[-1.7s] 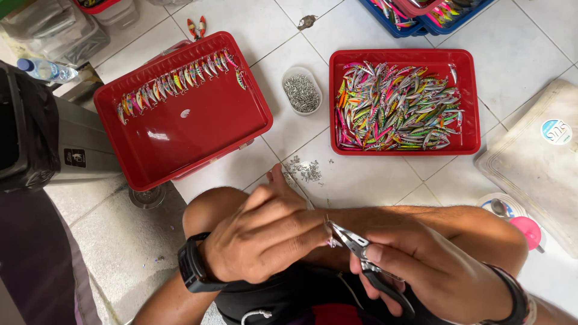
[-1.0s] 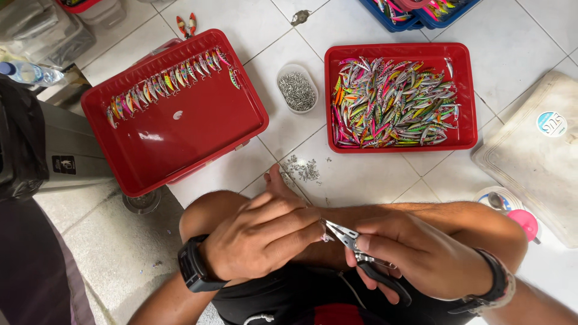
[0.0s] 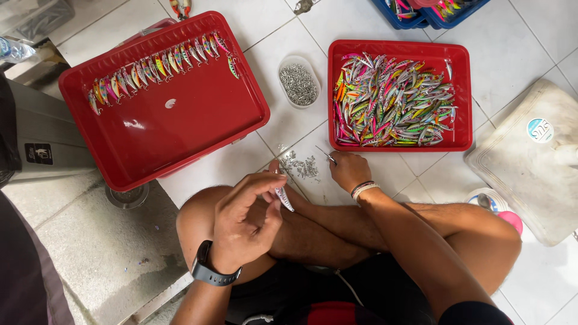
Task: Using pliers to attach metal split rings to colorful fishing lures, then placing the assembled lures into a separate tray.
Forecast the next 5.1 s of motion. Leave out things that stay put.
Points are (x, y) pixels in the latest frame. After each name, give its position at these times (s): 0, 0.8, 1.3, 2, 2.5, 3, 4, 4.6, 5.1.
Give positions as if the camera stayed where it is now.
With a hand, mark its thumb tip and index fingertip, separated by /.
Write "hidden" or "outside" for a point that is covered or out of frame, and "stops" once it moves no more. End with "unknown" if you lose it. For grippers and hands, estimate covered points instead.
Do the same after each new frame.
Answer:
metal pliers with black handles: (332, 160) (395, 191) (440, 205) (413, 276) (416, 284) (414, 276) (433, 292) (427, 288) (416, 269)
white and silver striped lure: (283, 198) (317, 214) (356, 242) (381, 290) (386, 309) (386, 304) (377, 259) (398, 276) (393, 276)
small metal split ring: hidden (360, 195) (397, 213) (394, 238) (396, 252) (395, 252) (411, 237) (402, 248) (397, 245)
left hand: (274, 201)/(286, 183) (347, 211)/(347, 209) (394, 222)/(396, 227) (399, 261)/(385, 251) (397, 274)/(384, 260) (397, 274)/(381, 268) (378, 270)/(395, 229) (400, 284)/(398, 265) (398, 283)/(391, 267)
right hand: (332, 162)/(336, 163) (367, 198)/(361, 196) (401, 215)/(394, 213) (415, 286)/(386, 278) (417, 298)/(384, 272) (417, 290)/(384, 251) (448, 299)/(407, 309) (434, 307)/(396, 285) (415, 279)/(390, 248)

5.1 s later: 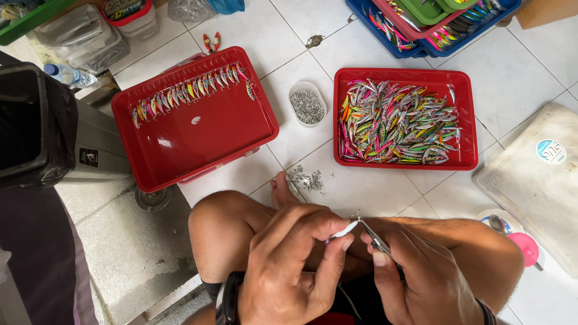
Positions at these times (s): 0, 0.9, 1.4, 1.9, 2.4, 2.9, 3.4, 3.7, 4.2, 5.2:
metal pliers with black handles: (383, 247) (378, 245) (375, 245) (361, 249) (336, 219) (333, 210) (353, 216) (356, 220) (394, 227) (400, 243)
white and silver striped lure: (343, 231) hidden hidden hidden hidden (234, 130) (243, 103) (244, 103) (245, 93) (245, 93)
small metal split ring: (359, 218) (339, 221) (338, 221) (326, 215) hidden hidden hidden hidden hidden hidden
left hand: (346, 235)/(343, 225) (314, 228)/(328, 220) (315, 231)/(328, 220) (301, 223)/(314, 213) (282, 192)/(292, 186) (231, 132)/(235, 131) (234, 104)/(244, 102) (239, 103)/(245, 102) (328, 178)/(325, 171) (358, 212)/(359, 207)
right hand: (380, 254)/(363, 231) (370, 253)/(340, 230) (373, 250)/(371, 268) (361, 246)/(350, 263) (336, 221)/(338, 243) (334, 210)/(319, 218) (352, 219)/(341, 226) (357, 224)/(345, 230) (393, 230)/(379, 229) (399, 248)/(382, 247)

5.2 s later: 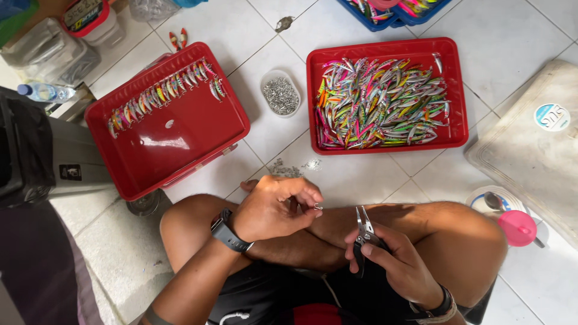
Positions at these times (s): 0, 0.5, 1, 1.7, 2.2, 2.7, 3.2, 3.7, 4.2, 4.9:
metal pliers with black handles: (365, 239) (337, 263) (320, 273) (334, 268) (349, 260) (346, 260) (371, 243) (406, 219) (407, 205) (327, 228)
yellow and orange lure: hidden hidden hidden hidden hidden hidden hidden hidden (342, 106) (309, 205)
small metal split ring: (318, 207) (311, 223) (302, 247) (318, 232) (331, 223) (328, 224) (357, 204) (398, 186) (406, 170) (321, 197)
left hand: (320, 210)/(318, 206) (300, 225)/(298, 223) (288, 255)/(285, 249) (310, 237)/(307, 233) (325, 226)/(321, 221) (323, 230)/(317, 224) (340, 212)/(327, 155) (323, 100)/(324, 86) (344, 110)/(338, 105) (317, 213)/(301, 207)
right hand: (362, 246)/(348, 245) (334, 274)/(316, 262) (322, 286)/(301, 274) (335, 273)/(312, 285) (353, 264)/(326, 279) (350, 263)/(327, 281) (374, 247)/(350, 257) (406, 222)/(384, 236) (405, 204)/(388, 225) (326, 237)/(315, 244)

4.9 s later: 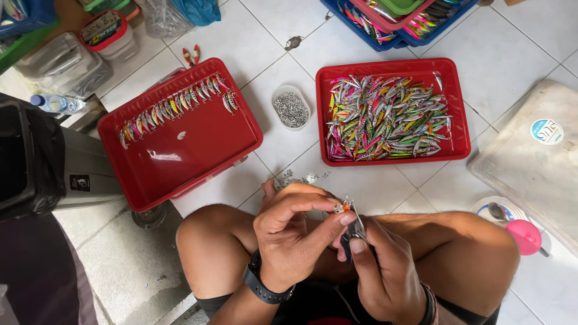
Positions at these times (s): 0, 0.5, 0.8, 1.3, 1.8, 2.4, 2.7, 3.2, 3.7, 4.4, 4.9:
metal pliers with black handles: (355, 231) (358, 242) (358, 245) (357, 249) (365, 277) (373, 279) (368, 283) (363, 291) (342, 269) (330, 255) (326, 247)
yellow and orange lure: (342, 208) (340, 223) (342, 227) (343, 232) (319, 252) (315, 257) (314, 261) (304, 251) (304, 261) (297, 244) (275, 210)
small metal split ring: (349, 201) (354, 217) (351, 218) (348, 222) (333, 254) (331, 259) (329, 265) (318, 255) hidden hidden (296, 228)
left hand: (350, 215)/(335, 210) (353, 229)/(334, 225) (354, 230)/(336, 226) (351, 236)/(333, 232) (314, 253)/(318, 240) (305, 257)/(314, 245) (306, 257)/(314, 248) (293, 280)/(309, 263) (289, 260)/(301, 249) (289, 248)/(292, 240) (285, 235)/(287, 227)
right hand: (357, 240)/(342, 248) (359, 252)/(342, 244) (360, 251)/(343, 236) (354, 256)/(342, 227) (367, 284)/(357, 294) (376, 288)/(364, 293) (371, 292)/(370, 307) (361, 288)/(354, 319) (347, 274)/(344, 293) (335, 261)/(343, 284) (334, 254)/(339, 272)

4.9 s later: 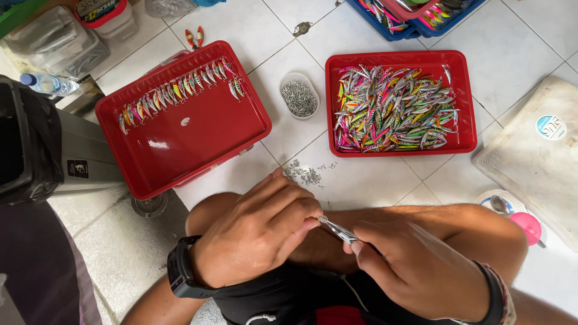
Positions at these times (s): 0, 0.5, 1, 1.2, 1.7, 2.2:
metal pliers with black handles: (349, 237) (367, 197) (341, 166) (343, 171) (353, 192) (362, 213)
yellow and orange lure: (300, 200) (279, 171) (259, 187) (272, 195) (305, 206) (315, 224)
small metal split ring: hidden hidden hidden hidden (335, 193) (344, 208)
left hand: (315, 225)/(316, 217) (274, 180)/(269, 165) (250, 189)/(258, 172) (271, 198)/(276, 187) (328, 208)/(317, 203) (343, 213)/(345, 209)
right hand: (358, 245)/(362, 262) (362, 211)/(352, 215) (342, 172)/(339, 168) (344, 170)/(344, 170) (334, 194)/(339, 202) (348, 219)/(349, 236)

